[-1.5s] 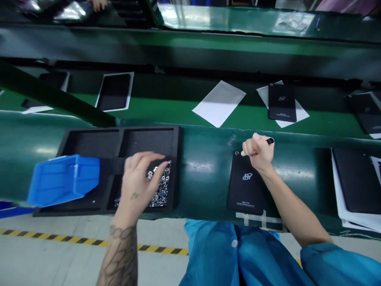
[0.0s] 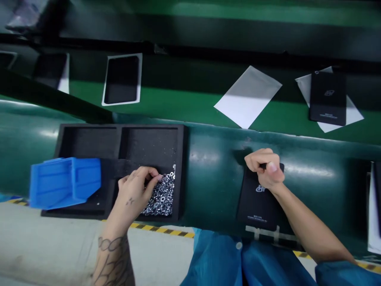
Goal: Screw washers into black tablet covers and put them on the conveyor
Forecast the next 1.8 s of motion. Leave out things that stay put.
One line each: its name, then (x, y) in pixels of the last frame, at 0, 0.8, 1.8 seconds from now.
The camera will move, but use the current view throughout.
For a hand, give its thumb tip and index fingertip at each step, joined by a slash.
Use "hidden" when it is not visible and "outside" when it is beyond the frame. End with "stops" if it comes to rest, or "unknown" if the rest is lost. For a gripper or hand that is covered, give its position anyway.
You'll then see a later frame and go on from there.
black tablet cover: (260, 195) (260, 195) (263, 99)
small black hand tool: (264, 165) (327, 182) (289, 111)
left hand: (158, 174)/(156, 177) (179, 194)/(177, 189) (215, 201)/(220, 202)
right hand: (268, 165)/(266, 172) (341, 177)/(301, 190) (278, 112)/(283, 106)

